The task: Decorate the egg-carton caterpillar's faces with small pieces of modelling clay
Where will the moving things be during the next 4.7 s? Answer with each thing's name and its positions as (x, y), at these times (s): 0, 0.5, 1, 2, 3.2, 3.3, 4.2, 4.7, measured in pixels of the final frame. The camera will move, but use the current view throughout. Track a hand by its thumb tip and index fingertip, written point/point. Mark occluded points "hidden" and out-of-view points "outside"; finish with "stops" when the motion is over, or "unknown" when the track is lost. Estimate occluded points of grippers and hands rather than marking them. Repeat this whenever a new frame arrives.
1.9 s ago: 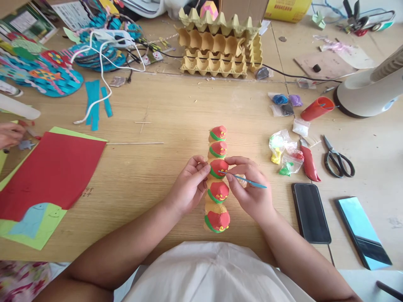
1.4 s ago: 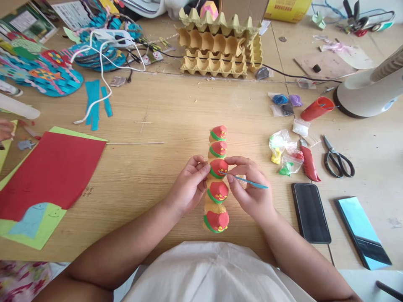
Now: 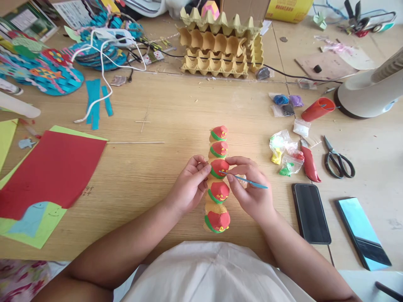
right hand: (228, 176)/(228, 178) (229, 176)/(229, 178) (229, 176)/(228, 179) (228, 176)/(227, 179) (228, 176)/(227, 178) (228, 176)/(227, 177) (236, 171)/(235, 176) (233, 171)/(233, 176)

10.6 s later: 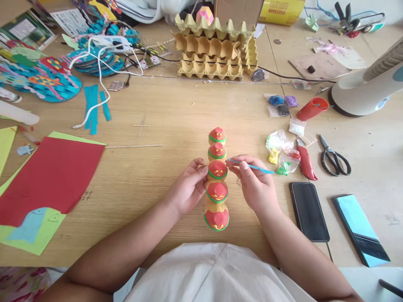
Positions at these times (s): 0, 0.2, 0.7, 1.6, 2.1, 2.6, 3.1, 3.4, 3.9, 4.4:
blue sculpting tool: (251, 166) (248, 165) (243, 164) (291, 176) (260, 187) (260, 189) (250, 193) (248, 197) (250, 201) (253, 199)
left hand: (210, 166)/(203, 164) (210, 166)/(203, 164) (207, 162)/(214, 159) (204, 168)/(211, 163) (205, 170)/(211, 166) (201, 169)/(209, 163) (222, 193)/(224, 183) (221, 192)/(229, 191) (225, 197)/(230, 197) (212, 187)/(220, 185)
right hand: (241, 162)/(234, 160) (239, 160)/(233, 161) (235, 158)/(231, 161) (268, 159)/(258, 159) (251, 180)/(248, 182) (251, 177)/(250, 180) (230, 185)/(229, 190) (228, 192)/(224, 194) (226, 201)/(224, 199) (230, 190)/(228, 199)

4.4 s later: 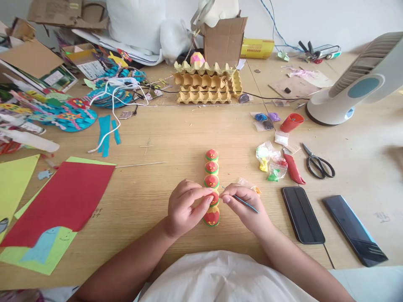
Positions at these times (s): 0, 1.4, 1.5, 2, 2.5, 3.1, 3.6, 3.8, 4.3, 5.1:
blue sculpting tool: (244, 202) (241, 204) (243, 203) (243, 206) (242, 207) (243, 206) (243, 205) (242, 206) (262, 197) (256, 199)
small piece of orange clay: (220, 196) (221, 196) (221, 196) (222, 195) (220, 198) (220, 198) (219, 197) (220, 197) (211, 185) (209, 184)
left hand: (209, 195)/(214, 191) (217, 199)/(223, 197) (217, 198)/(223, 195) (219, 201)/(223, 196) (218, 201)/(222, 201) (217, 201)/(221, 198) (214, 199)/(220, 199) (214, 201)/(220, 200) (207, 187)/(210, 187) (206, 185)/(210, 185)
right hand: (224, 196)/(223, 204) (219, 203)/(218, 207) (221, 200)/(220, 205) (222, 199)/(223, 209) (221, 200)/(221, 208) (220, 199)/(222, 207) (220, 199)/(219, 204) (220, 200)/(219, 205) (249, 183)/(245, 185) (252, 189)/(245, 188)

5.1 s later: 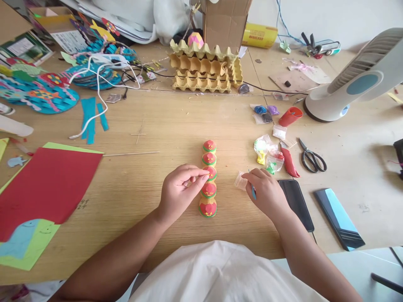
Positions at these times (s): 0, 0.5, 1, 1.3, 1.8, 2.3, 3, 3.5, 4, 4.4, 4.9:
blue sculpting tool: (253, 191) (259, 188) (273, 187) (238, 192) (241, 189) (240, 190) (241, 191) (249, 185) (242, 184) (251, 183) (246, 179)
small piece of orange clay: (208, 174) (209, 174) (209, 176) (215, 186) (217, 186) (217, 186) (214, 182) (211, 176) (209, 176) (208, 175) (206, 173)
left hand: (205, 176)/(209, 176) (205, 176)/(209, 176) (206, 178)/(210, 177) (210, 186)/(215, 184) (214, 187)/(219, 185) (211, 188)/(217, 186) (210, 184)/(214, 184) (209, 178)/(209, 178) (208, 177)/(209, 176) (204, 173)/(205, 176) (205, 173)/(203, 175)
right hand: (249, 181)/(242, 181) (249, 179)/(245, 182) (252, 176)/(246, 180) (217, 189)/(213, 190) (218, 186)/(218, 191) (217, 188)/(216, 192) (218, 185)/(217, 189) (229, 178)/(229, 191) (226, 181)/(222, 183) (234, 173)/(235, 186) (235, 176)/(236, 182)

